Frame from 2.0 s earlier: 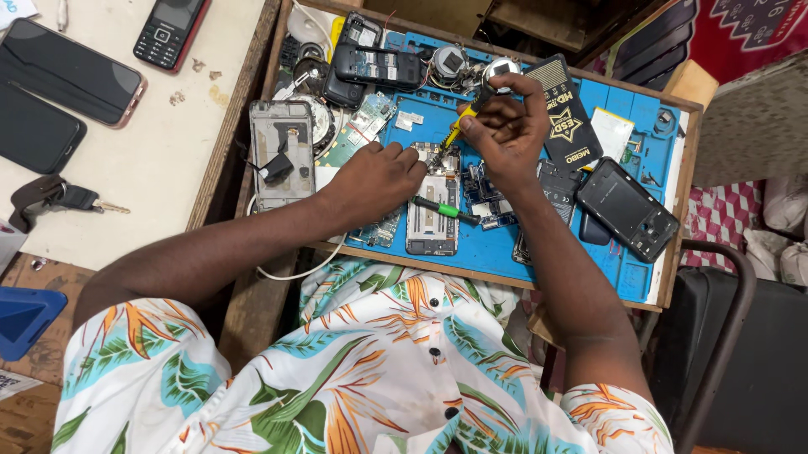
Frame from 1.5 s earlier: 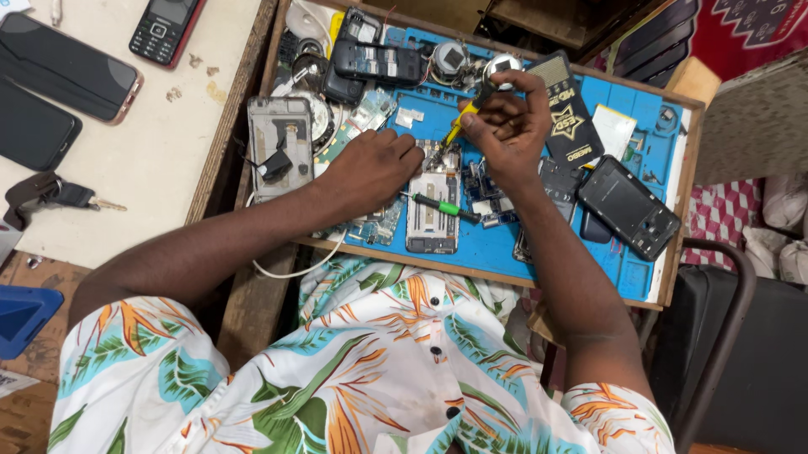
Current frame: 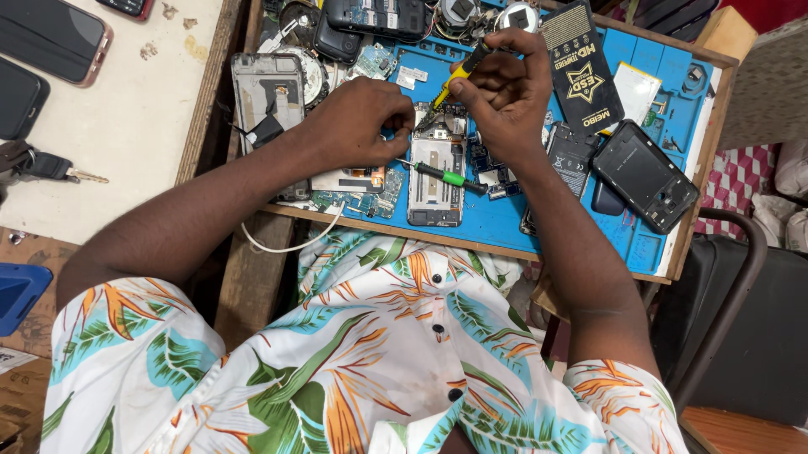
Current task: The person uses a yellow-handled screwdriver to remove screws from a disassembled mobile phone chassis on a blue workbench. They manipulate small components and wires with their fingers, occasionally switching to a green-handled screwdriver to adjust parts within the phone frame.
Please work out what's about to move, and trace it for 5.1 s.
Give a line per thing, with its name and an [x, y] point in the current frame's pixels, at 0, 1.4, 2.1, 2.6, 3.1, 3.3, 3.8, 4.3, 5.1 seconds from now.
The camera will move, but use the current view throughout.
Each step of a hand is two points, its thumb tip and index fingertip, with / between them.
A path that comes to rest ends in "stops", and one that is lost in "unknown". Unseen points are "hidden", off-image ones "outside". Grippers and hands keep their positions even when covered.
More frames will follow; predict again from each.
yellow and black screwdriver: [456, 79] [468, 84] [467, 82] [466, 84] [476, 76] [484, 70] [489, 62] [493, 47] [506, 48]
left hand: [401, 141]/[398, 131] [400, 144]/[404, 127] [402, 146]/[406, 128] [402, 147]/[404, 127] [410, 143]/[413, 127] [422, 139]/[419, 126] [424, 122]/[413, 113] [419, 111]/[410, 100] [414, 92]/[421, 82]
right hand: [460, 82]/[493, 40] [487, 84]/[507, 48] [488, 80]/[509, 47] [489, 82]/[505, 48] [494, 79]/[521, 34] [502, 75]/[533, 31] [502, 67]/[540, 28] [503, 53]/[547, 10] [520, 49]/[564, 8]

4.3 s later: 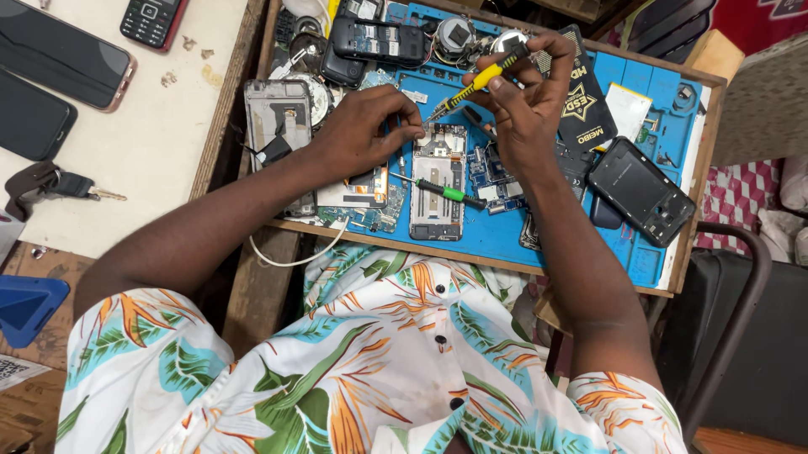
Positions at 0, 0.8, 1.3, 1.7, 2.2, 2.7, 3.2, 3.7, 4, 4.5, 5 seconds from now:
left hand: [418, 135]/[410, 126] [413, 117]/[419, 108] [415, 122]/[417, 115] [410, 122]/[412, 113] [409, 122]/[406, 109] [408, 118]/[403, 106] [405, 99]/[400, 87] [403, 99]/[398, 88] [411, 105]/[406, 94] [414, 116]/[413, 102] [417, 120]/[415, 104]
right hand: [495, 82]/[532, 43] [509, 77]/[548, 41] [512, 76]/[555, 37] [508, 77]/[551, 45] [507, 78]/[550, 49] [506, 80]/[551, 49] [502, 90]/[553, 73] [495, 92]/[550, 89] [486, 98]/[545, 79] [489, 90]/[547, 71] [480, 92]/[542, 71]

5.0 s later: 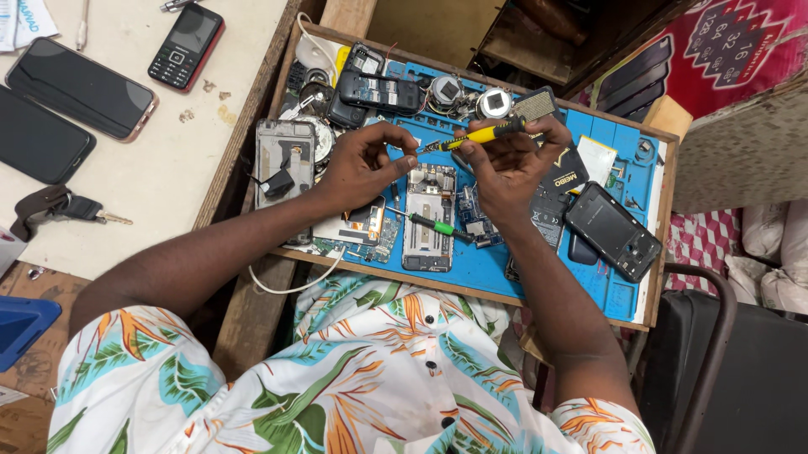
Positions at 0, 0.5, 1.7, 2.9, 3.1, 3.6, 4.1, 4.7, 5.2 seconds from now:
yellow and black screwdriver: [477, 135] [477, 139] [468, 147] [467, 152] [460, 154] [441, 161] [438, 162] [437, 165] [431, 174]
left hand: [413, 165]/[412, 151] [413, 169]/[413, 154] [415, 186]/[422, 162] [405, 213]/[420, 168] [404, 216]/[416, 175] [404, 213]/[412, 180] stops
right hand: [468, 142]/[521, 126] [467, 145]/[521, 129] [453, 155]/[508, 125] [457, 162]/[507, 133] [449, 165]/[492, 136] [431, 178]/[461, 144] [429, 180]/[458, 146] [427, 183]/[457, 147] [427, 185]/[446, 156]

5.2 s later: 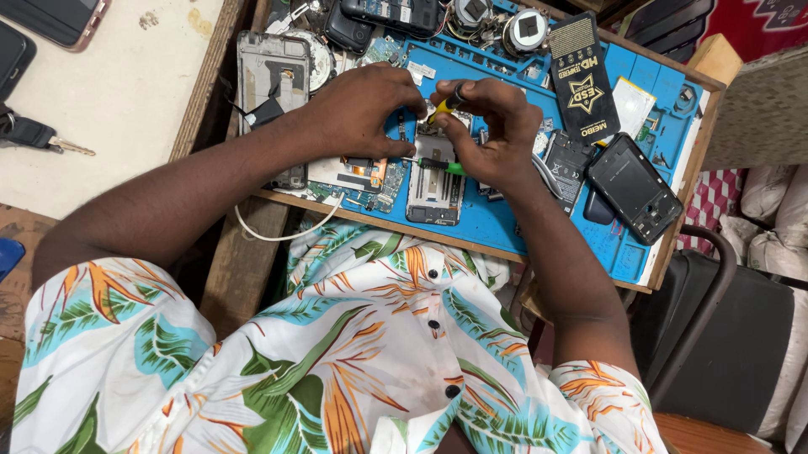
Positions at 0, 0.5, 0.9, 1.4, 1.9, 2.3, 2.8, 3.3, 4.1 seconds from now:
yellow and black screwdriver: [444, 107] [442, 105] [445, 102] [442, 105] [447, 103] [439, 106] [428, 112] stops
right hand: [438, 120]/[466, 86] [443, 119]/[462, 83] [439, 121]/[462, 87] [446, 118]/[465, 85] [450, 113]/[468, 85] [442, 119]/[454, 90] [432, 124]/[438, 99] [436, 121]/[436, 104] [433, 127]/[447, 111]

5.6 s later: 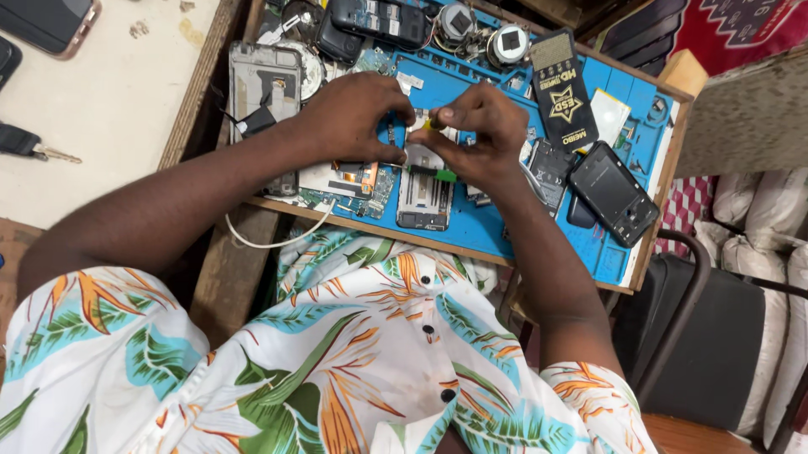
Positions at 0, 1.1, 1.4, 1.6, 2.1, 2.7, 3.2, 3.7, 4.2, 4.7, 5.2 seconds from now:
right hand: [413, 137]/[441, 114] [411, 130]/[437, 104] [422, 129]/[442, 98] [412, 129]/[440, 102] [411, 137]/[436, 114] [423, 141]/[449, 101] [409, 131]/[437, 98] [411, 133]/[440, 112] [423, 134]/[429, 122] [440, 127]/[447, 113] [427, 140]/[453, 99]

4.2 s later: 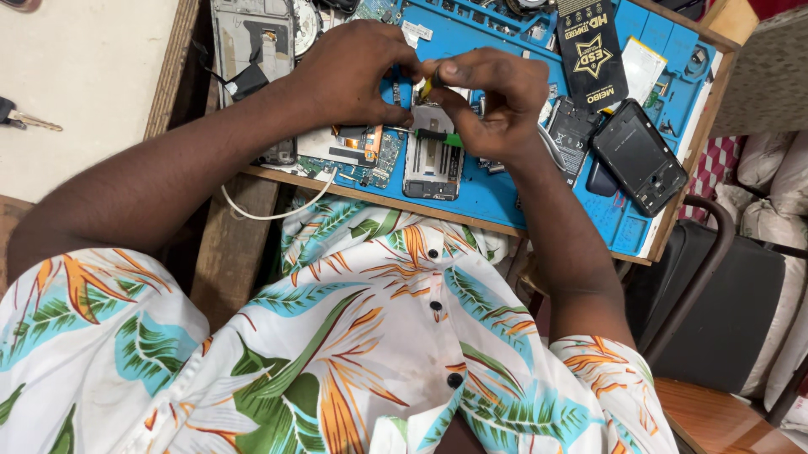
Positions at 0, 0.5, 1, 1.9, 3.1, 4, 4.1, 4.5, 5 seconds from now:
yellow and black screwdriver: [429, 86] [440, 84] [444, 69] [447, 64] [497, 20] [489, 20] [494, 17] [507, 11] [507, 8]
left hand: [406, 124]/[408, 77] [404, 125]/[407, 80] [404, 125]/[406, 77] [397, 106]/[397, 88] [412, 33]/[409, 37] [417, 48]/[415, 48] [413, 50]/[410, 46] [411, 74]/[407, 54] [405, 52]/[403, 37]
right hand: [433, 91]/[442, 76] [454, 83]/[464, 66] [438, 97]/[473, 48] [442, 79]/[471, 36] [482, 42]/outside [474, 38]/outside [479, 36]/outside [495, 26]/outside [491, 33]/outside

